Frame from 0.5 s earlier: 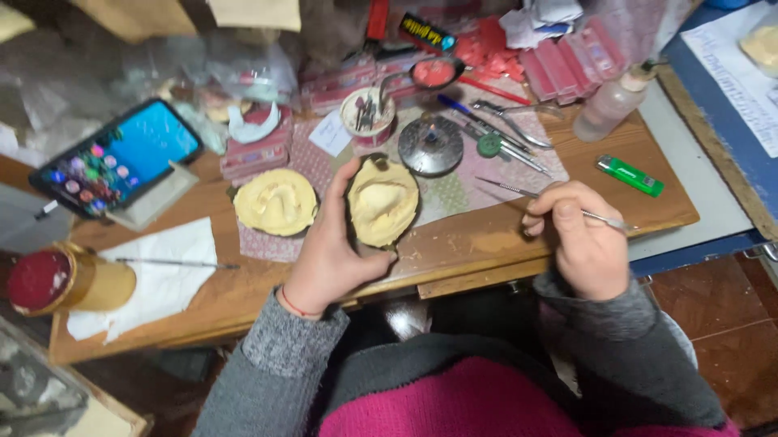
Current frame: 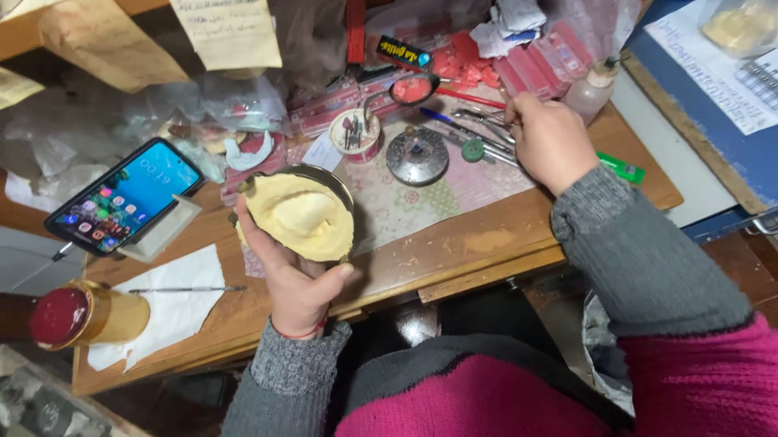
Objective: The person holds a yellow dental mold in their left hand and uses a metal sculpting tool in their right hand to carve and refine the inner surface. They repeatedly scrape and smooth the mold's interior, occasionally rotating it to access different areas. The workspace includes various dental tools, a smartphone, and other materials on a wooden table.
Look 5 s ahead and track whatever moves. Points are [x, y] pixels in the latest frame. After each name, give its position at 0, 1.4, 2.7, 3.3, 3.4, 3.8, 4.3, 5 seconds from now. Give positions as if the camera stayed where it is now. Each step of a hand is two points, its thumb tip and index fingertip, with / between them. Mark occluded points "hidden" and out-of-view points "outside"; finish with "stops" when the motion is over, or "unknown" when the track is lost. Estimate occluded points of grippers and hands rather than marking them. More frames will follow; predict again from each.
yellow dental mold in metal flask (raised palate): [299, 215] outside [340, 327] [340, 336] [338, 339] [314, 356] [266, 399] [245, 374]
yellow dental mold in metal flask (U-shaped ridge): [171, 337] [171, 337] [171, 337] [171, 337] [171, 337] [171, 337] [273, 230] [291, 278]
left hand: [346, 269]/[243, 193] outside [348, 381]/[279, 298] [354, 389]/[295, 303] [354, 391]/[293, 305] [340, 412]/[282, 318] outside/[233, 374] [276, 415]/[198, 351]
right hand: [518, 125]/[511, 119] [416, 314]/[404, 292] [393, 309]/[372, 258] [391, 323]/[370, 259] [388, 323]/[365, 259] [358, 329]/[339, 255] [296, 251]/[286, 170] [320, 306]/[291, 209]

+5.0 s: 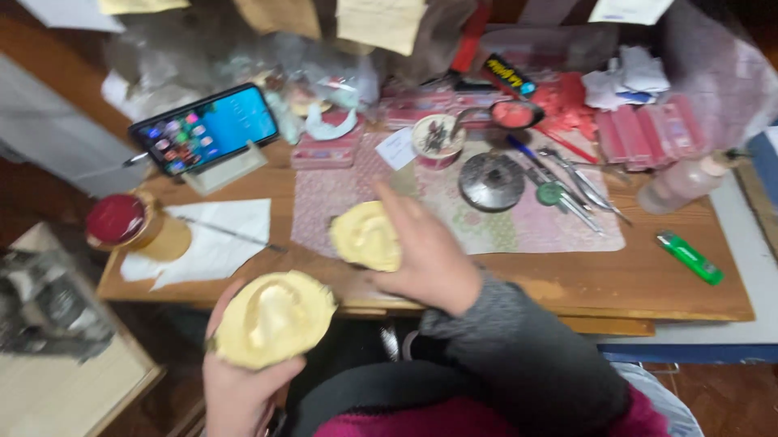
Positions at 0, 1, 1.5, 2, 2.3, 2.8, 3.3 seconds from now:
yellow dental mold in metal flask (raised palate): [275, 318] [320, 205] [335, 195] [457, 365] stops
yellow dental mold in metal flask (U-shaped ridge): [368, 235] [441, 230] [455, 230] stops
left hand: [298, 364]/[244, 281] [323, 237]/[296, 181] [331, 218]/[300, 155] outside outside outside outside
right hand: [370, 276]/[378, 176] [437, 263]/[457, 174] [713, 13]/outside outside outside outside outside

